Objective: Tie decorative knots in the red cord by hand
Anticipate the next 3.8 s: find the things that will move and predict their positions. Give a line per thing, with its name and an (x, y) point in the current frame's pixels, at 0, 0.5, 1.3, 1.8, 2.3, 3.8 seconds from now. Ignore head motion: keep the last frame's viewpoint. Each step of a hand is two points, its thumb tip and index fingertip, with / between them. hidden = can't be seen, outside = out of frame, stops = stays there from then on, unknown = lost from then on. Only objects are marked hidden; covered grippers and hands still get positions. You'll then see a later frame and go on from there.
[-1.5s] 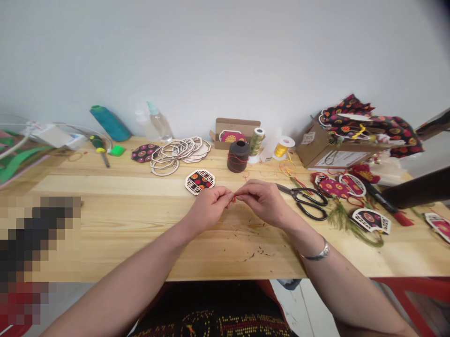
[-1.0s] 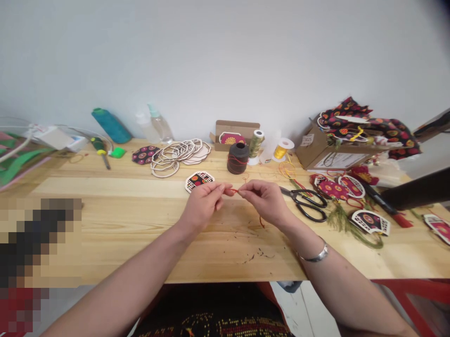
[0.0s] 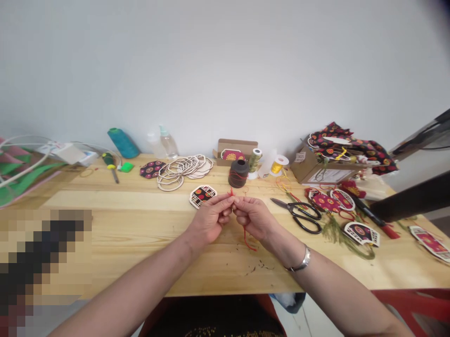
red cord: (233, 199) (234, 202) (239, 218) (236, 211) (235, 219) (229, 215)
left hand: (236, 200)/(234, 198) (235, 202)/(233, 201) (244, 217)/(242, 221) (238, 215)/(241, 212) (239, 212)/(242, 215) (233, 203)/(233, 206)
right hand: (233, 201)/(232, 206) (232, 204)/(233, 210) (241, 213)/(240, 213) (239, 204)/(241, 211) (243, 200)/(243, 208) (249, 189)/(249, 189)

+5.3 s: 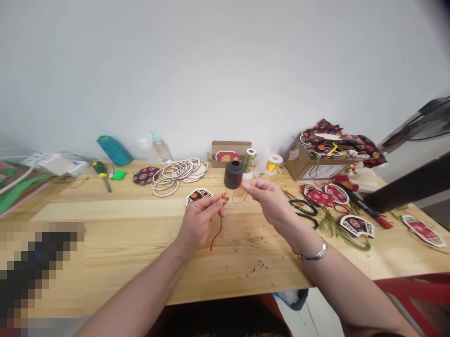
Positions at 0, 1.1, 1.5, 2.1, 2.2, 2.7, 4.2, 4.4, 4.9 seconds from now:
red cord: (221, 215) (224, 217) (223, 217) (224, 218) (223, 218) (226, 219) (233, 206) (233, 207) (228, 199)
thin gold thread: (238, 195) (231, 200) (230, 205) (235, 200) (235, 203) (234, 207) (232, 208) (232, 208) (234, 196)
left hand: (226, 202)/(225, 211) (229, 205)/(231, 204) (230, 204)/(230, 207) (229, 203)/(229, 204) (229, 202)/(229, 202) (231, 205)/(232, 205) (233, 213)/(237, 207) (232, 216)/(235, 208) (227, 203)/(229, 203)
right hand: (244, 184)/(246, 190) (237, 187)/(229, 182) (231, 210)/(228, 208) (241, 199)/(240, 201) (240, 202)/(241, 204) (235, 207)/(236, 209) (232, 204)/(235, 207) (232, 205)/(235, 207) (245, 184)/(235, 193)

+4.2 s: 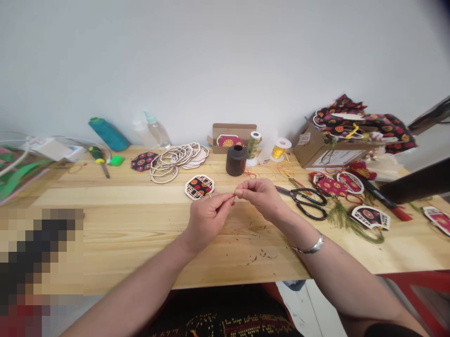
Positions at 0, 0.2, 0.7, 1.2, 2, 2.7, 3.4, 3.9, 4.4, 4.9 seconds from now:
red cord: (234, 195) (234, 195) (229, 187) (232, 190) (229, 190) (240, 200) (228, 189) (234, 199) (231, 192) (229, 188)
thin gold thread: (232, 197) (232, 197) (235, 183) (236, 192) (234, 196) (237, 197) (229, 196) stops
left hand: (234, 202)/(238, 195) (233, 205)/(237, 196) (228, 191)/(230, 190) (232, 193)/(232, 193) (232, 193)/(229, 193) (238, 205)/(240, 203) (228, 191)/(230, 192) (236, 204)/(241, 202) (235, 196)/(234, 197) (232, 193)/(231, 195)
right hand: (233, 192)/(237, 195) (233, 193)/(236, 195) (247, 170)/(237, 180) (253, 165)/(239, 176) (241, 192)/(238, 192) (242, 190)/(238, 195) (235, 195)/(231, 198) (239, 194)/(234, 200) (236, 191)/(235, 194) (235, 193)/(231, 187)

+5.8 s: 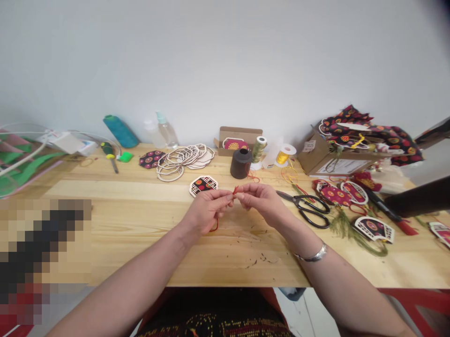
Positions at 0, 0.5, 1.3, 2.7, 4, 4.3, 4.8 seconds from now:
red cord: (235, 191) (232, 190) (233, 191) (235, 194) (232, 192) (240, 202) (240, 197)
left hand: (238, 196)/(237, 198) (233, 192)/(234, 193) (233, 193)/(234, 196) (236, 194)/(236, 196) (231, 193)/(231, 201) (238, 204)/(242, 208) (237, 198)/(236, 202)

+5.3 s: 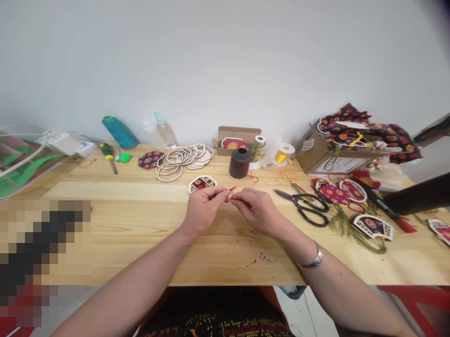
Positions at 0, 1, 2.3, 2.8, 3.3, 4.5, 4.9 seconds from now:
red cord: (231, 191) (232, 192) (238, 200) (233, 192) (233, 195) (234, 196) (233, 191)
left hand: (228, 192)/(230, 196) (228, 191)/(229, 195) (238, 203)/(238, 206) (234, 195)/(232, 200) (235, 197)/(235, 200) (233, 198)/(236, 202) (230, 194)/(232, 194)
right hand: (234, 201)/(229, 202) (237, 204)/(232, 205) (238, 196)/(234, 199) (235, 198)/(231, 193) (233, 195)/(231, 193) (232, 195)/(237, 193) (229, 197)/(235, 194)

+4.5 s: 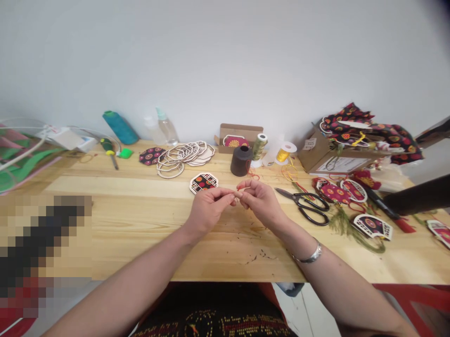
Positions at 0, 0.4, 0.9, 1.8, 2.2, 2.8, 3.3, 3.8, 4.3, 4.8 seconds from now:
red cord: (236, 193) (234, 188) (232, 187) (240, 194) (232, 188) (233, 189) (244, 198) (234, 189) stops
left hand: (234, 195)/(237, 199) (232, 191)/(234, 192) (229, 189)/(232, 191) (236, 196)/(239, 198) (230, 191)/(233, 192) (232, 191)/(234, 192) (239, 201)/(244, 202) (231, 192)/(236, 192) (232, 191)/(234, 196) (232, 191)/(232, 196)
right hand: (234, 192)/(238, 190) (231, 194)/(237, 191) (235, 195)/(232, 199) (242, 192)/(240, 198) (236, 199)/(233, 200) (240, 200)/(236, 201) (245, 191)/(242, 195) (237, 197)/(233, 200) (237, 199)/(231, 201) (239, 203)/(232, 204)

